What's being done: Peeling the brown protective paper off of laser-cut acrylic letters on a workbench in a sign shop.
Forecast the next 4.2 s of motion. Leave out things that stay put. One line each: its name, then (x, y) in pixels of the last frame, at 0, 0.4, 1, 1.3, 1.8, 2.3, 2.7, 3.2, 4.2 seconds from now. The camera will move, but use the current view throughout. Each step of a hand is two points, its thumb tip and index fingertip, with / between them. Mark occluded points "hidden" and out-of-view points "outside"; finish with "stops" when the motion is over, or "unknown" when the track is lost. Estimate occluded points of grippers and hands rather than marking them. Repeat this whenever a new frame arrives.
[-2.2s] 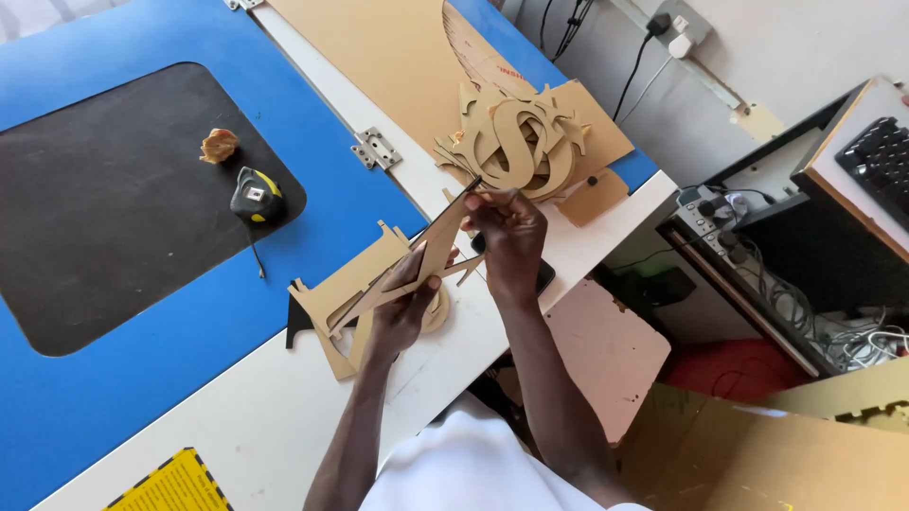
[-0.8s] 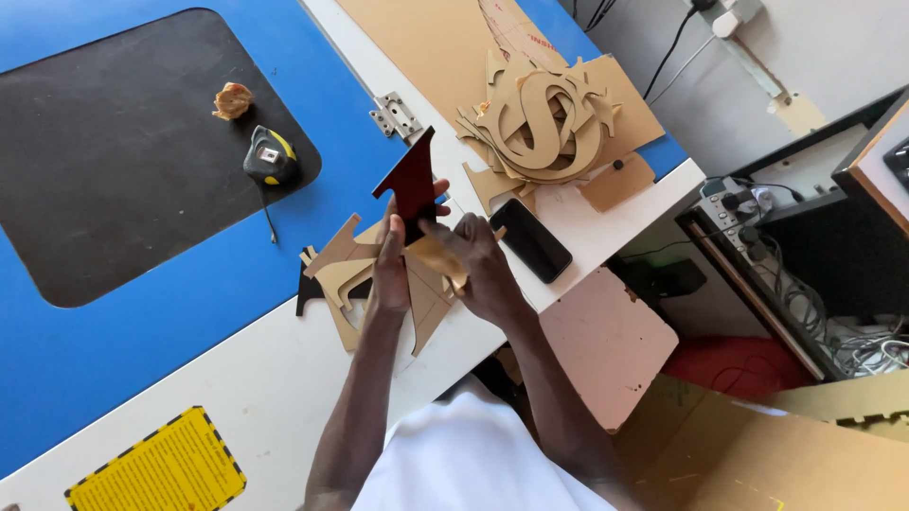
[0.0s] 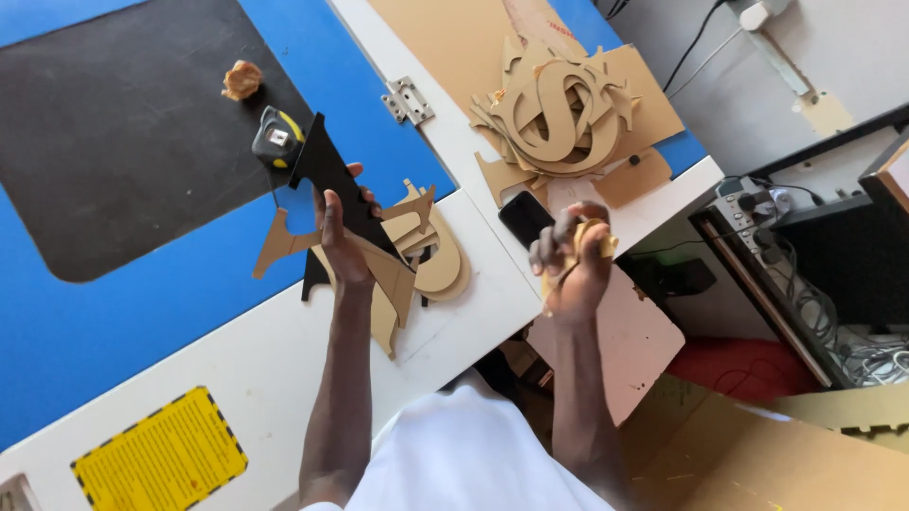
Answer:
black acrylic letter X with brown paper backing: (361, 233) (405, 236) (404, 251) (410, 251) (419, 263) (421, 260) (435, 266) (425, 258) (397, 247)
crumpled wad of brown protective paper: (579, 255) (469, 260) (448, 311) (464, 307) (472, 315) (474, 309) (467, 313) (457, 309) (449, 294)
left hand: (329, 193)/(334, 169) (351, 224)/(392, 169) (389, 324)/(432, 207) (391, 312)/(451, 197) (412, 204)/(461, 185) (437, 295)/(415, 200) (454, 343)/(433, 194) (422, 209)/(457, 186) (369, 260)/(411, 189)
right hand: (603, 227)/(581, 211) (435, 258)/(439, 243) (414, 290)/(414, 277) (430, 282)/(427, 276) (432, 297)/(436, 284) (437, 288)/(437, 278) (428, 339)/(433, 278) (435, 290)/(441, 299) (429, 291)/(420, 258)

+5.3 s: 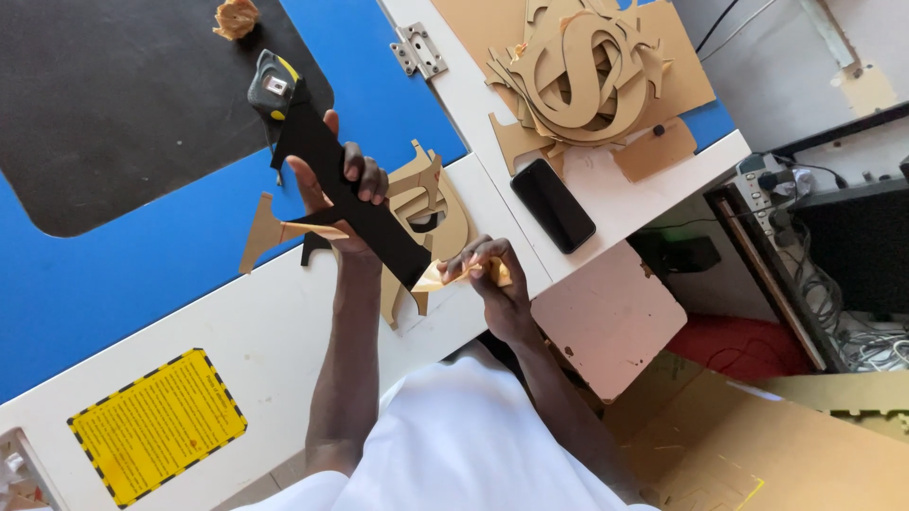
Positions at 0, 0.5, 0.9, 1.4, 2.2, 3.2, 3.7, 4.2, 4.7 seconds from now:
black acrylic letter X with brown paper backing: (355, 210) (344, 207) (366, 209) (385, 218) (381, 219) (384, 225) (364, 221) (352, 216) (382, 214)
crumpled wad of brown protective paper: (476, 270) (527, 272) (454, 266) (446, 274) (465, 260) (455, 246) (454, 256) (474, 260) (441, 265)
left hand: (291, 162)/(331, 112) (273, 157)/(304, 108) (307, 157)/(349, 115) (349, 159)/(385, 122) (337, 165)/(371, 119) (350, 193)/(366, 121) (300, 184)/(317, 126) (287, 180)/(298, 121) (367, 194)/(349, 127)
right hand: (475, 268)/(477, 265) (518, 249)/(523, 238) (435, 262)/(420, 246) (431, 273)/(426, 273) (443, 259)/(431, 246) (432, 254)/(431, 254) (439, 249)/(441, 250) (445, 258)/(449, 259) (406, 270)/(402, 243)

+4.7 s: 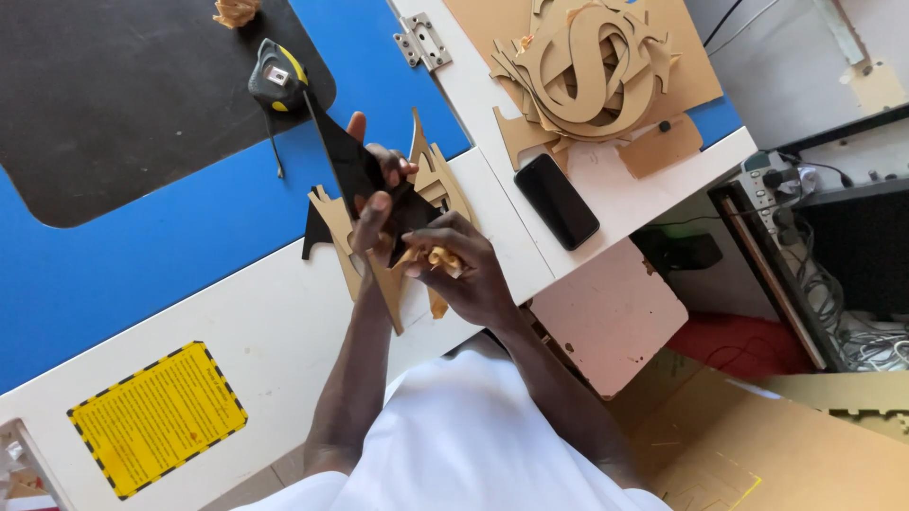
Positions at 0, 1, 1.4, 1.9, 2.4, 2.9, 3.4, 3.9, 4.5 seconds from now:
black acrylic letter X with brown paper backing: (384, 210) (399, 197) (399, 196) (415, 197) (400, 191) (394, 198) (418, 199) (351, 198) (389, 240)
crumpled wad of brown protective paper: (443, 263) (453, 260) (461, 260) (455, 258) (483, 262) (445, 267) (454, 270) (518, 256) (449, 240)
left hand: (369, 190)/(351, 120) (416, 178)/(390, 122) (419, 176)/(389, 122) (433, 188)/(414, 136) (421, 180)/(403, 128) (415, 183)/(386, 128) (438, 187)/(432, 140) (350, 188)/(288, 115) (343, 194)/(385, 140)
right hand: (407, 267)/(404, 240) (433, 253)/(433, 258) (441, 255)/(445, 260) (434, 254)/(439, 260) (458, 249)/(464, 226) (403, 273)/(400, 263) (427, 269)/(428, 271) (492, 243)/(512, 229) (430, 232)/(419, 218)

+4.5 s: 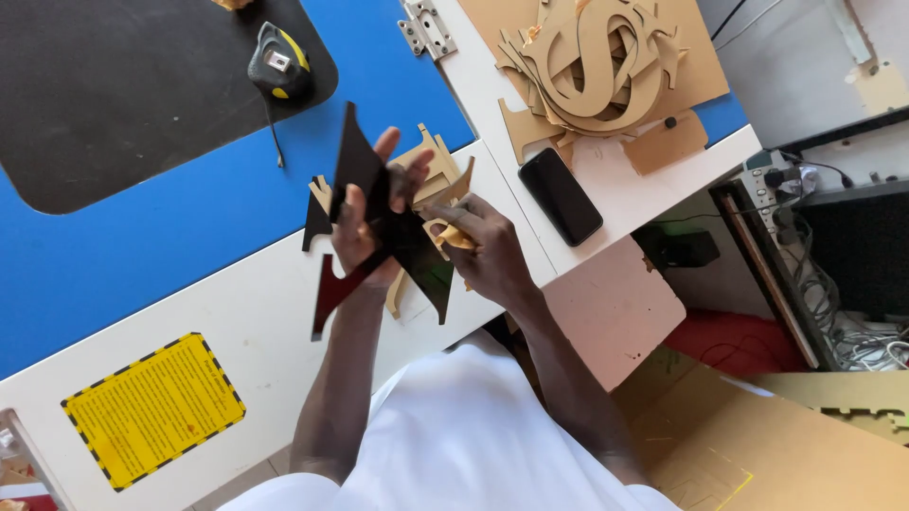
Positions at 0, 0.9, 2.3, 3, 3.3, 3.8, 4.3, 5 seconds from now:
black acrylic letter X with brown paper backing: (393, 234) (421, 239) (391, 244) (383, 228) (400, 223) (427, 152) (414, 161) (413, 169)
crumpled wad of brown protective paper: (454, 236) (482, 237) (506, 239) (521, 222) (513, 232) (512, 233) (481, 256) (471, 257)
left hand: (348, 187)/(392, 132) (428, 232)/(451, 161) (358, 202)/(399, 131) (303, 152)/(387, 111) (341, 161)/(402, 128) (431, 163)/(478, 154) (432, 192)/(484, 168) (407, 173)/(438, 221)
right hand: (435, 227)/(425, 213) (457, 233)/(454, 229) (494, 232)/(494, 231) (515, 204)/(516, 209) (511, 212)/(514, 212) (504, 217)/(500, 204) (460, 242)/(453, 235) (448, 245)/(444, 249)

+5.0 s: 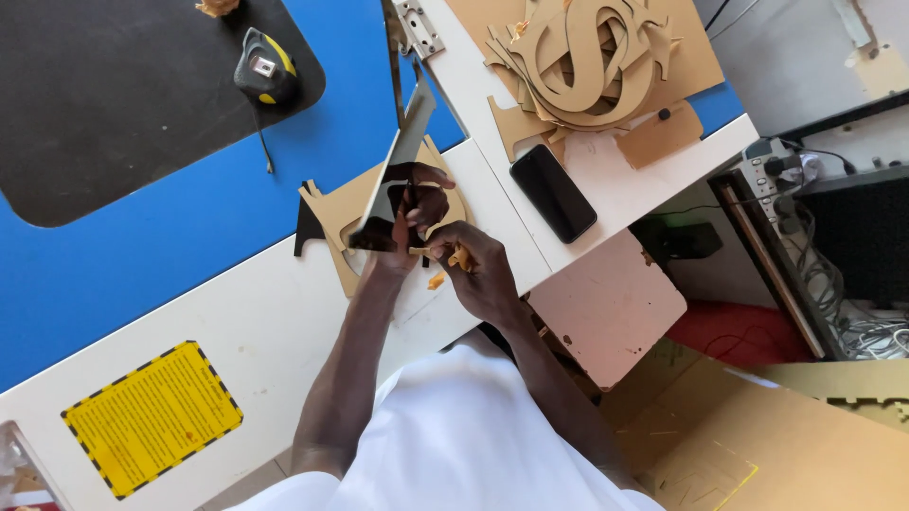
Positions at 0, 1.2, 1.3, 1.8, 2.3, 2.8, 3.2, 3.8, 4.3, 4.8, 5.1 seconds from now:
black acrylic letter X with brown paper backing: (398, 170) (424, 194) stops
black acrylic letter S with brown paper backing: (585, 55) (585, 55) (585, 55) (585, 55) (585, 55) (601, 60) (568, 137) (504, 243) (506, 258) (493, 243) (481, 226)
crumpled wad of brown protective paper: (459, 257) (556, 238) (527, 225) (502, 226) hidden hidden hidden (625, 247) (580, 252) (569, 253) (552, 252)
left hand: (387, 176)/(421, 223) (410, 206)/(391, 186) (436, 216)/(436, 186) (489, 180)/(490, 147) (549, 130)/(570, 82) (583, 145)/(610, 109) (598, 131)/(578, 68) (545, 267)/(581, 232) (553, 282)/(570, 225) (525, 235)/(531, 188) (501, 218)/(502, 167)
right hand: (435, 246)/(431, 250) (559, 197)/(553, 170) (559, 178)/(535, 171) (517, 205)/(516, 177) (616, 181)/(586, 182) (606, 124)/(592, 148) (557, 209)/(571, 229) (593, 226)/(599, 209) (560, 224)/(563, 216) (554, 224)/(554, 219) (531, 222)/(533, 211)

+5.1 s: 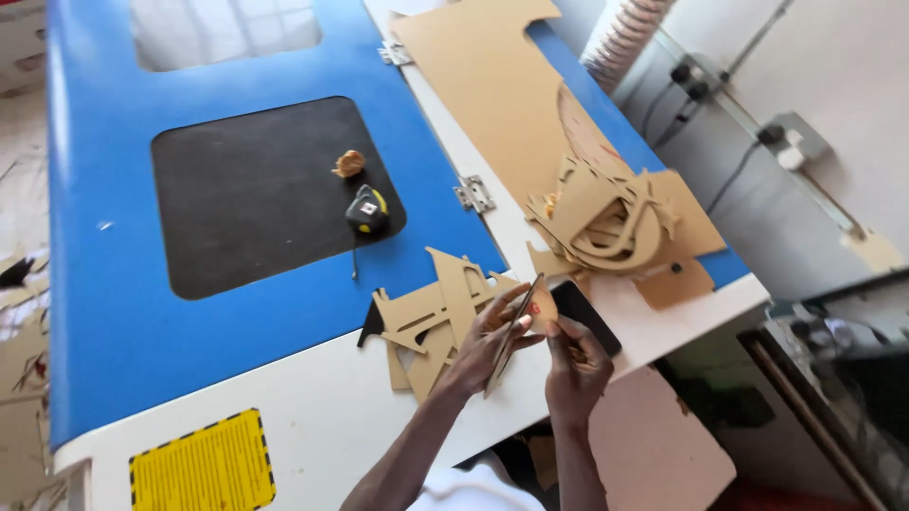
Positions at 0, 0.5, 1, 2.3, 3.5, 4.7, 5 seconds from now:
black acrylic letter S with brown paper backing: (513, 335) (432, 306) (443, 316) (454, 303) (456, 315) (455, 325) (459, 331)
crumpled wad of brown protective paper: (571, 355) (577, 333) (525, 340) (496, 362) (476, 372) (515, 326) (519, 337)
left hand: (528, 318)/(532, 284) (427, 285)/(420, 264) (450, 296)/(465, 263) (454, 286)/(472, 262) (468, 297)/(459, 252) (458, 307)/(478, 272) (475, 322)/(497, 282)
right hand: (553, 327)/(555, 319) (592, 337)/(587, 327) (499, 328)/(490, 319) (473, 350)/(470, 346) (458, 363)/(456, 365) (485, 309)/(488, 295) (494, 313)/(493, 304)

